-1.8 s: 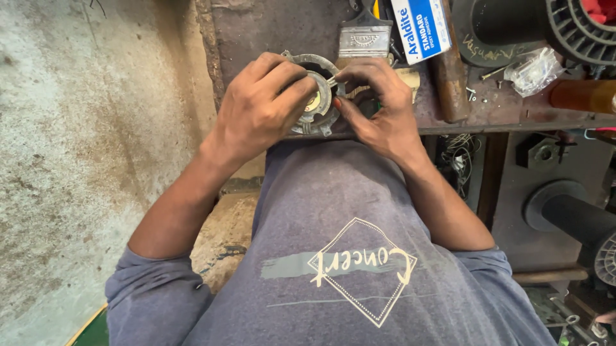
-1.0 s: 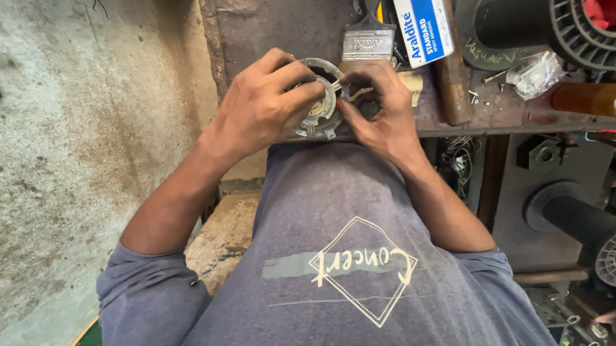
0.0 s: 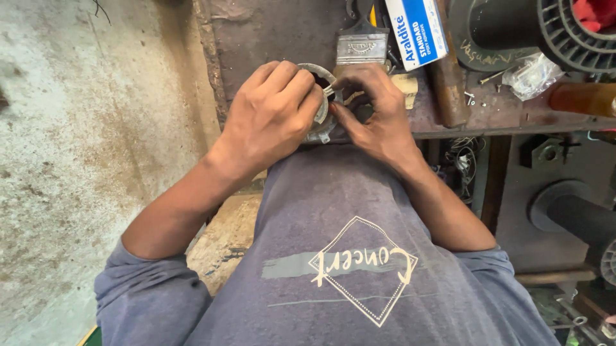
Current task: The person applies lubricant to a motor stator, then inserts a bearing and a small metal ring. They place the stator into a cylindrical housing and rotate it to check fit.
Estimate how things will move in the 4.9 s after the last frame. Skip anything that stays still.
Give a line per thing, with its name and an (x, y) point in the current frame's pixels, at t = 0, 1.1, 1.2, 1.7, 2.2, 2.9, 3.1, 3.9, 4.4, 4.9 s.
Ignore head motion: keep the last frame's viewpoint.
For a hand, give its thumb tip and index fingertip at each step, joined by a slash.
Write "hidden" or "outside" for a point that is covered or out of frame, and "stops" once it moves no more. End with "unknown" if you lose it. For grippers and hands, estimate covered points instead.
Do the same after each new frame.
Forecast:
cylindrical metal motor housing: (307, 103) (306, 102) (306, 102) (303, 104) (304, 106) (295, 104) (296, 108) (296, 106) (305, 95) (305, 95)
left hand: (308, 106)/(311, 91) (307, 106)/(312, 91) (303, 109)/(310, 96) (289, 114)/(308, 99) (286, 120)/(304, 104) (257, 106)/(268, 68) (246, 110)/(260, 72) (237, 108)/(242, 76) (215, 115)/(235, 76) (207, 100)/(224, 79)
right hand: (332, 106)/(338, 81) (333, 107)/(338, 82) (333, 107)/(339, 82) (331, 109)/(336, 82) (335, 115)/(339, 91) (468, 102)/(471, 89) (469, 94)/(470, 84) (301, 127)/(272, 127) (304, 134)/(282, 127) (293, 137)/(273, 130)

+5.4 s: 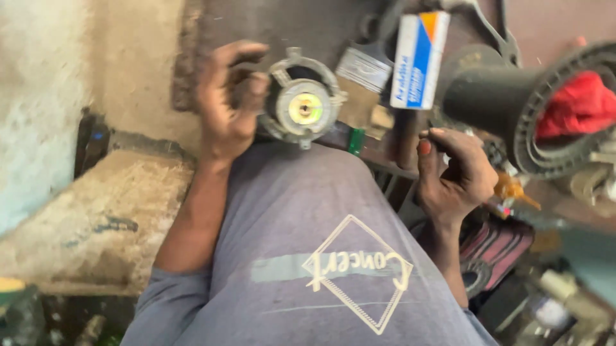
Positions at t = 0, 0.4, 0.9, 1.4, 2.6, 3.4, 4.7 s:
cylindrical metal motor housing: (301, 99) (301, 99) (301, 99) (301, 99) (301, 99) (307, 87) (308, 94)
small metal screw: (429, 126) (441, 143) (392, 120) (317, 86) hidden (312, 87) hidden
left hand: (256, 79)/(249, 53) (245, 51)/(243, 41) (249, 58)/(244, 41) (251, 57)/(240, 38) (257, 58)/(246, 38) (288, 96)/(276, 58) (296, 100)/(291, 86)
right hand: (422, 137)/(432, 131) (444, 151)/(450, 145) (434, 133)/(439, 133) (320, 96)/(326, 84) (315, 89)/(317, 75) (321, 95)/(320, 76) (314, 95)/(319, 83)

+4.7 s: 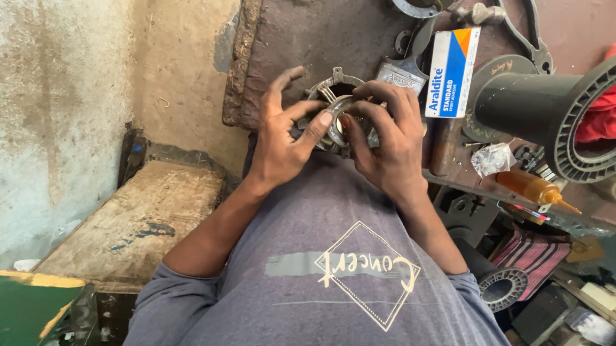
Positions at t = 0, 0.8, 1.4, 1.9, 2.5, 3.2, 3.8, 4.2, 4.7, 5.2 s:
left hand: (329, 121)/(325, 107) (325, 116)/(335, 112) (327, 119)/(334, 111) (327, 120)/(334, 111) (328, 120)/(334, 111) (341, 137)/(329, 116) stops
right hand: (347, 118)/(353, 108) (350, 118)/(355, 110) (349, 118)/(357, 110) (347, 118)/(355, 107) (349, 122)/(348, 106) (344, 121)/(348, 103) (359, 122)/(364, 102) (357, 124)/(356, 105) (343, 122)/(344, 105) (343, 119)/(345, 103)

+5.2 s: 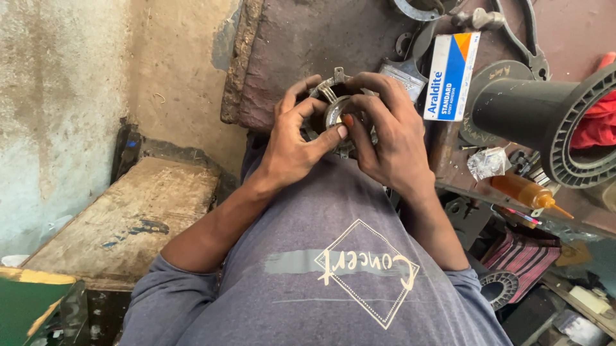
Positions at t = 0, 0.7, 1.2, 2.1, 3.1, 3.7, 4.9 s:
cylindrical metal motor housing: (340, 111) (345, 112) (346, 117) (353, 116) (368, 97) (384, 181) (416, 217)
left hand: (343, 133)/(333, 116) (338, 140)/(320, 109) (348, 165)/(360, 124) (333, 118)/(360, 112) (347, 61)/(381, 48) (374, 172)/(379, 168) (391, 196)/(400, 185)
right hand: (347, 118)/(351, 102) (393, 120)/(402, 103) (398, 149)/(408, 137) (450, 204)/(458, 201) (454, 172)/(461, 169) (446, 202)/(449, 198) (421, 181)/(428, 168)

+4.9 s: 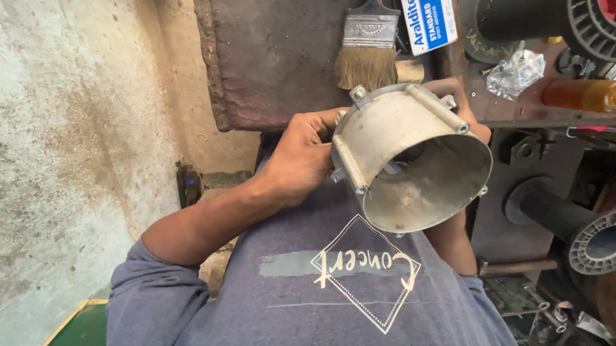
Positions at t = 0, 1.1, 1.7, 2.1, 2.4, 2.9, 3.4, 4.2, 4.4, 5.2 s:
cylindrical metal motor housing: (409, 158) (413, 159) (412, 163) (410, 159) (409, 159) (408, 159) (404, 155) (404, 151) (395, 146) (369, 113)
left hand: (367, 144)/(378, 129) (372, 153)/(382, 137) (371, 154)/(382, 136) (369, 151)/(380, 134) (367, 150)/(379, 134) (368, 150)/(379, 133) (365, 149)/(375, 133) (365, 146)/(375, 133) (356, 140)/(366, 127) (343, 115)/(349, 99)
right hand: (400, 116)/(405, 99) (388, 134)/(407, 103) (392, 128)/(408, 105) (384, 137)/(404, 104) (383, 136)/(402, 102) (386, 132)/(403, 101) (387, 134)/(416, 94) (381, 128)/(404, 90) (401, 126)/(413, 103) (377, 128)/(371, 123)

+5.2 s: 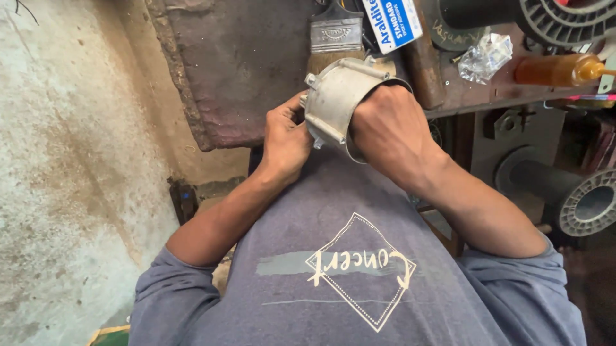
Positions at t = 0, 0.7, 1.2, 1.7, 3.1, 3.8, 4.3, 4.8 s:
cylindrical metal motor housing: (352, 108) (345, 111) (345, 117) (352, 133) (352, 138) (356, 137) (355, 140) (357, 144)
left hand: (328, 113)/(332, 96) (327, 115)/(329, 96) (327, 118)/(330, 101) (332, 131)/(335, 113) (329, 127)/(329, 108) (333, 126)/(330, 104) (330, 129)/(328, 106) (332, 132)/(328, 110)
right hand: (362, 122)/(355, 118) (353, 118)/(347, 111) (347, 123)/(343, 114) (343, 142)/(338, 127) (348, 147)/(341, 130) (348, 145)/(337, 127) (344, 146)/(338, 126) (346, 152)/(340, 133)

